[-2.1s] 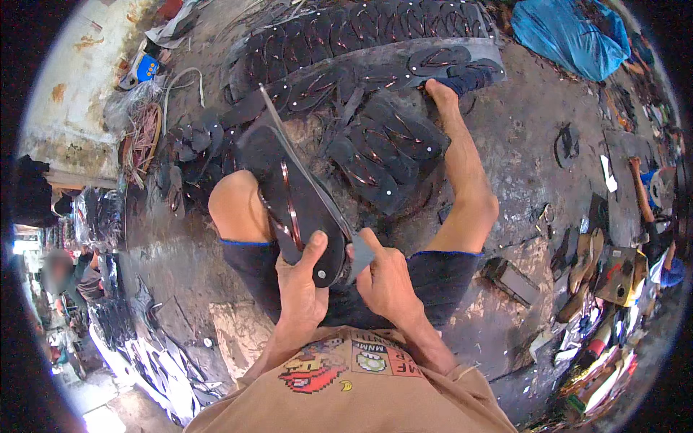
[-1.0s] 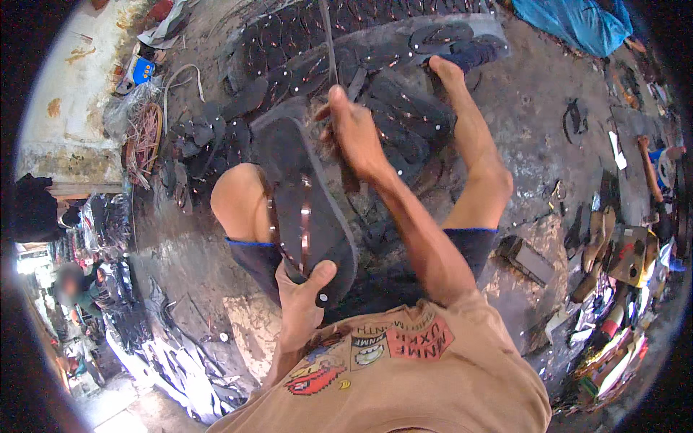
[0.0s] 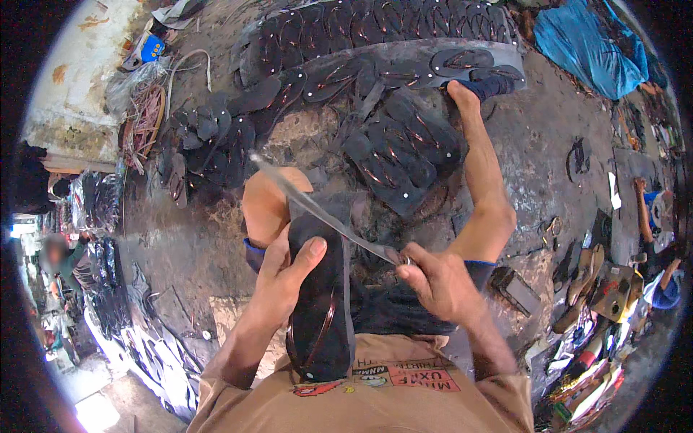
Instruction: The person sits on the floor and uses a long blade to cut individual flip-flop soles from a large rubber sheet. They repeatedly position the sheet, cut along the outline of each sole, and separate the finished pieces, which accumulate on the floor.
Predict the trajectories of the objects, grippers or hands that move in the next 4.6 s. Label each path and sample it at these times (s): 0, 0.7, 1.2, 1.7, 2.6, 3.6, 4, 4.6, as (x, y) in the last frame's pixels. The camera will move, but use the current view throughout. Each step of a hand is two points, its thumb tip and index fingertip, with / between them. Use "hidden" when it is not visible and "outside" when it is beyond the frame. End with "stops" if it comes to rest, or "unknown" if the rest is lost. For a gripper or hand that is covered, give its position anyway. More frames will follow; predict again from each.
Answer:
long steel knife: (338, 225) (407, 125) (378, 199) (393, 210) (415, 225) (377, 195) (381, 176) (400, 82)
black flip-flop with shiny straps: (322, 292) (299, 127) (314, 209) (218, 128) (201, 123) stops
black flip-flop with shiny straps: (379, 173) (379, 173) (379, 173) (379, 173) (350, 184) (352, 186) (344, 196) (341, 272)
black flip-flop with shiny straps: (402, 149) (402, 149) (402, 149) (402, 149) (382, 177) (384, 169) (401, 191) (430, 173)
black flip-flop with shiny straps: (424, 126) (424, 126) (424, 126) (424, 126) (414, 164) (419, 152) (426, 173) (448, 159)
left hand: (322, 239)/(327, 216) (325, 130)/(329, 121) (348, 224)/(348, 206) (243, 144)/(252, 134) (354, 197)/(333, 198) (361, 197)/(358, 207) (346, 205)/(344, 214) (331, 197)/(334, 182)
right hand: (398, 268)/(409, 261) (408, 187)/(403, 194) (426, 273)/(434, 264) (541, 232)/(534, 223) (412, 259)/(412, 259) (400, 220)/(404, 217) (356, 170)/(365, 169) (395, 209)/(390, 194)

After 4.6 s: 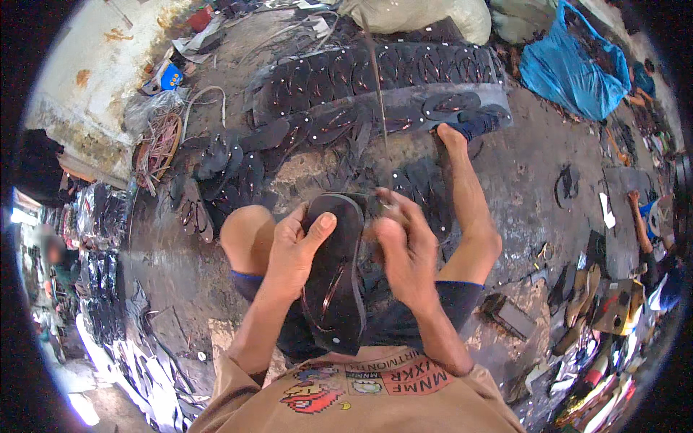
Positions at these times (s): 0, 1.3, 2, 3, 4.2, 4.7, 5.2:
long steel knife: (383, 124) (463, 174) (378, 252) (307, 184) (340, 252) (342, 207) (386, 197)
black flip-flop with shiny straps: (334, 273) (261, 114) (318, 217) (297, 229) (327, 310) (326, 302) (313, 202)
left hand: (328, 214)/(332, 207) (281, 194)/(278, 182) (346, 246)/(339, 225) (307, 254)/(309, 252) (328, 255)/(329, 243) (309, 240)/(324, 235) (329, 202)/(328, 192)
right hand: (381, 226)/(378, 216) (455, 219)/(436, 220) (413, 301)/(420, 293) (343, 233)/(355, 231) (386, 299)/(389, 289) (388, 236)/(373, 215) (405, 284)/(401, 284)

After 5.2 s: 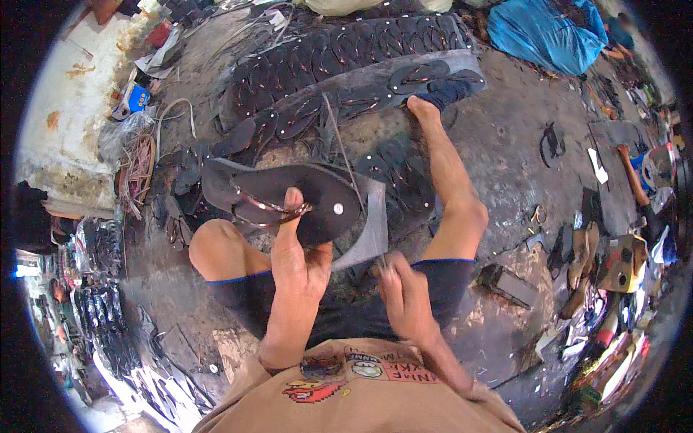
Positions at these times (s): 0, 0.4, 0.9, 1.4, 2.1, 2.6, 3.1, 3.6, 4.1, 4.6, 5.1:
long steel knife: (353, 184) (354, 248) (413, 205) (489, 228) (394, 223) (372, 213) (365, 202) (334, 160) (380, 117) (353, 290) (283, 221)
black flip-flop with shiny straps: (284, 200) (292, 246) (267, 224) (189, 167) stops
black flip-flop with shiny straps: (384, 182) (384, 182) (384, 182) (384, 182) (329, 187) (326, 181) (326, 175) (317, 168) (308, 201) (258, 295) (263, 232)
black flip-flop with shiny straps: (409, 173) (409, 173) (409, 173) (409, 173) (363, 179) (364, 168) (367, 168) (372, 177) (377, 188) (383, 203) (383, 203)
left hand: (291, 201)/(291, 190) (305, 253)/(299, 242) (262, 245)/(261, 226) (420, 207)/(390, 216) (345, 196)/(333, 217) (345, 194)/(350, 212) (348, 192)/(356, 209) (336, 194)/(346, 206) (323, 260)/(313, 243) (289, 247)/(297, 239) (307, 250)/(303, 240)
right hand: (386, 273)/(383, 273) (399, 299)/(406, 295) (438, 210)/(426, 218) (495, 232)/(473, 237) (398, 266)/(404, 272) (381, 234)/(394, 239) (379, 227)/(378, 210) (354, 177)/(362, 168) (336, 180)/(343, 177) (400, 343)/(404, 340) (350, 247)/(351, 235)

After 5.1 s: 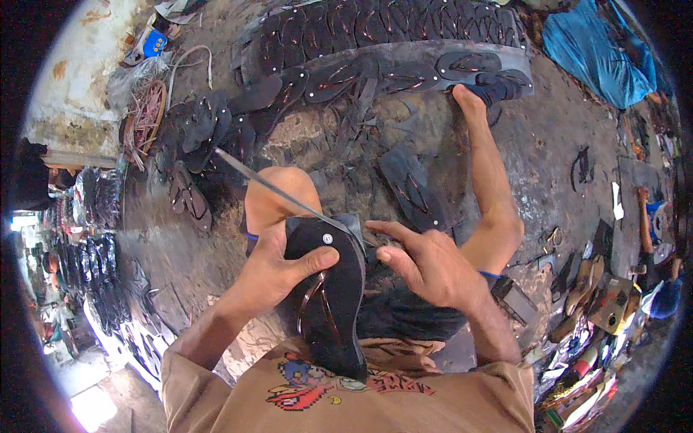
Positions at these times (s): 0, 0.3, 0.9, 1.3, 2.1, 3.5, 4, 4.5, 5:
long steel knife: (309, 209) (288, 190) (396, 198) (380, 217) (360, 267) (345, 240) (309, 206) (386, 175) (367, 234)
black flip-flop with shiny straps: (327, 294) (325, 287) (299, 173) (311, 192) (305, 221) (321, 297) (322, 295) (299, 159) (314, 220)
left hand: (337, 253)/(330, 234) (345, 258)/(341, 235) (336, 204)/(337, 191) (359, 246)/(344, 217) (331, 270)/(325, 252) (315, 240)/(318, 217) (321, 234)/(333, 210) (323, 160)/(326, 147) (352, 253)/(340, 222)
right hand: (385, 252)/(382, 233) (354, 201)/(350, 192) (416, 284)/(409, 273) (414, 284)/(422, 277) (397, 324)/(400, 320) (389, 299)/(398, 293) (370, 213)/(368, 174) (408, 262)/(412, 256) (427, 285)/(435, 275)

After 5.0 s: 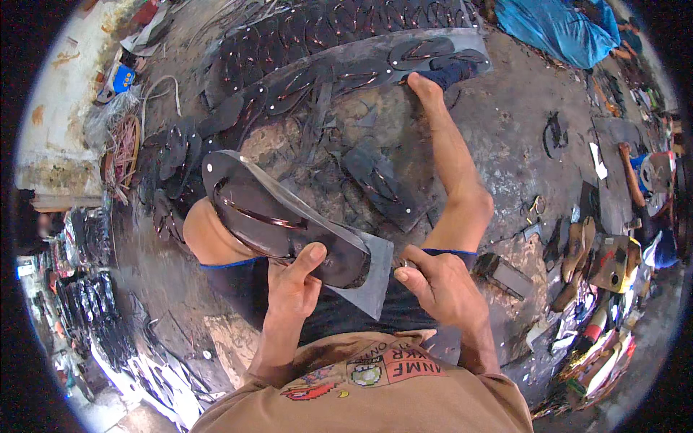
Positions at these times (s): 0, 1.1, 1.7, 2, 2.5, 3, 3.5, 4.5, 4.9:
long steel knife: (330, 227) (559, 236) (476, 118) (411, 131) (341, 288) (267, 225) (347, 110) (295, 218) (308, 245)
black flip-flop with shiny straps: (287, 225) (172, 153) stops
black flip-flop with shiny straps: (382, 186) (374, 179) (371, 215) (318, 274) (280, 304) (285, 281) (246, 159) (272, 226) (275, 239)
left hand: (315, 246)/(304, 220) (381, 196)/(390, 182) (387, 247)/(369, 216) (303, 223)/(297, 202) (270, 263)/(275, 249) (291, 253)/(289, 233) (252, 175)/(265, 159) (276, 251)/(280, 241) (296, 274)/(292, 253)
right hand: (397, 269)/(406, 259) (545, 251)/(524, 244) (400, 190)/(409, 168) (368, 233)/(372, 211) (389, 333)/(391, 323) (321, 229)/(312, 196) (370, 200)/(362, 161) (351, 293)/(353, 279) (365, 291)/(371, 283)

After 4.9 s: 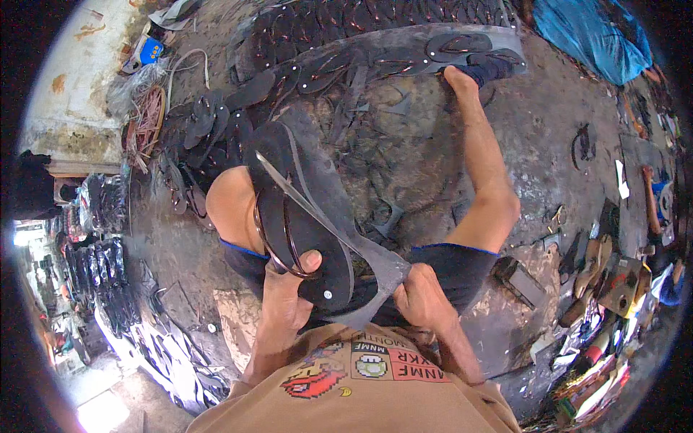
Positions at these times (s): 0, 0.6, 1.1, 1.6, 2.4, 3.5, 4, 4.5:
long steel knife: (330, 225) (271, 102) (449, 89) (349, 260) (481, 135) (327, 216) (336, 123) (508, 210)
black flip-flop with shiny straps: (301, 214) (293, 209) (352, 230) (290, 290) (244, 137) (301, 203) (323, 239) hidden
left hand: (317, 253)/(314, 231) (310, 261)/(307, 230) (338, 273)/(344, 261) (277, 211)/(301, 216) (276, 179)/(275, 154) (337, 250)/(333, 221) (350, 307)/(342, 259) (209, 159)/(203, 143)
right hand: (384, 279)/(390, 271) (320, 143)/(333, 143) (379, 154)/(380, 157) (395, 320)/(397, 309) (468, 186)/(448, 180) (392, 262)/(402, 253) (360, 148)/(364, 148) (489, 244)/(489, 240)

